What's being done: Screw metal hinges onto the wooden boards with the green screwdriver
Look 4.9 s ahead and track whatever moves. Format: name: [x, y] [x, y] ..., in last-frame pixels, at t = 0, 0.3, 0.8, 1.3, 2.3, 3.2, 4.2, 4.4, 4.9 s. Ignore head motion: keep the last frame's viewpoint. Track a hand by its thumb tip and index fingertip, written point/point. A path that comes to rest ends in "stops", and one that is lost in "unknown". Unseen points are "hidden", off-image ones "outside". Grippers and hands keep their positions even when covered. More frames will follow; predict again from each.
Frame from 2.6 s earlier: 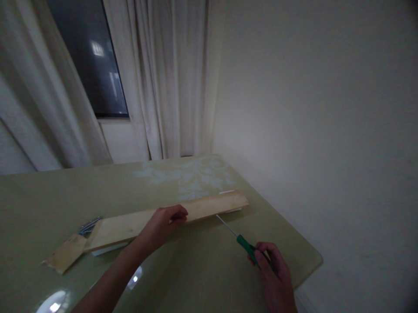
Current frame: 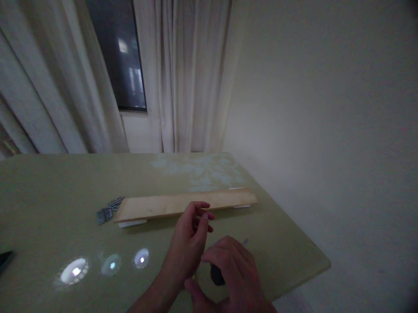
green screwdriver: [218, 274] [219, 253] [210, 271] [212, 265] [219, 187] [196, 178] [188, 181] [188, 183] [192, 186]
left hand: [209, 211]/[208, 208] [205, 212]/[205, 207] [207, 216]/[208, 205] [202, 217]/[205, 204] [192, 214]/[190, 230] [175, 221]/[172, 220] stops
right hand: [193, 271]/[201, 265] [199, 252]/[205, 255] [188, 267]/[202, 267] [192, 260]/[198, 268] [217, 178]/[216, 186] [199, 167]/[196, 175] [184, 180]/[191, 177] [186, 184]/[182, 182] [184, 183]/[187, 178]

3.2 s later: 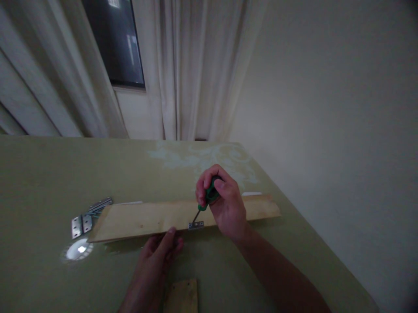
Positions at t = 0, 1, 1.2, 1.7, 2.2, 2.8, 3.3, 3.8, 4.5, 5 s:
green screwdriver: [207, 197] [194, 204] [193, 210] [199, 210] [208, 200] [203, 210] [199, 204] [198, 210] [195, 211] [200, 213]
right hand: [212, 180]/[205, 190] [186, 207]/[198, 193] [191, 215]/[184, 208] [186, 207]/[191, 193] [187, 199]/[196, 175] [192, 195]/[203, 193] [189, 208]/[188, 197] [188, 205]/[191, 201] [194, 206]/[183, 191] [193, 199]/[194, 193]

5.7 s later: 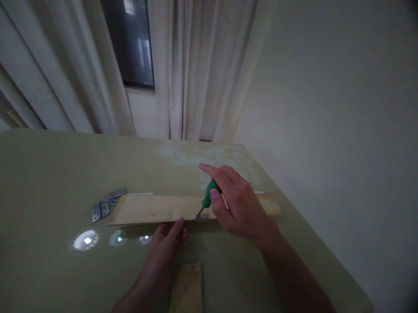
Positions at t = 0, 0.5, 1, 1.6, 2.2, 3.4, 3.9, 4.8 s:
right hand: [207, 188]/[199, 169] [209, 183]/[203, 172] [204, 185]/[206, 166] [205, 190]/[202, 172] [205, 187]/[206, 176] [211, 189]/[200, 170] [206, 186]/[204, 175] [209, 191]/[198, 177]

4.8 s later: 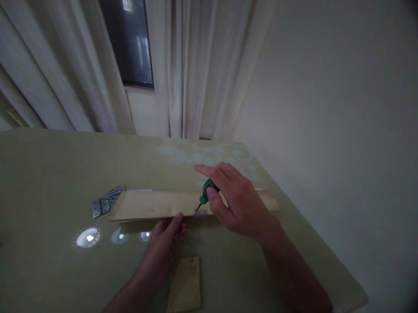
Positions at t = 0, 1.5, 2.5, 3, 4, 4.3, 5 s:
green screwdriver: [206, 194] [206, 188] [203, 184] [202, 181] [200, 184] [201, 187] [203, 182]
left hand: [180, 214]/[181, 215] [179, 216]/[180, 216] [181, 215]/[180, 216] [180, 215]/[180, 217] [180, 215]/[180, 216] [180, 216]/[180, 216] [192, 218]/[189, 233]
right hand: [206, 186]/[195, 173] [196, 187]/[197, 172] [200, 178]/[200, 165] [208, 175]/[200, 160] [203, 180]/[198, 163] [202, 178]/[198, 167] [207, 175]/[200, 162]

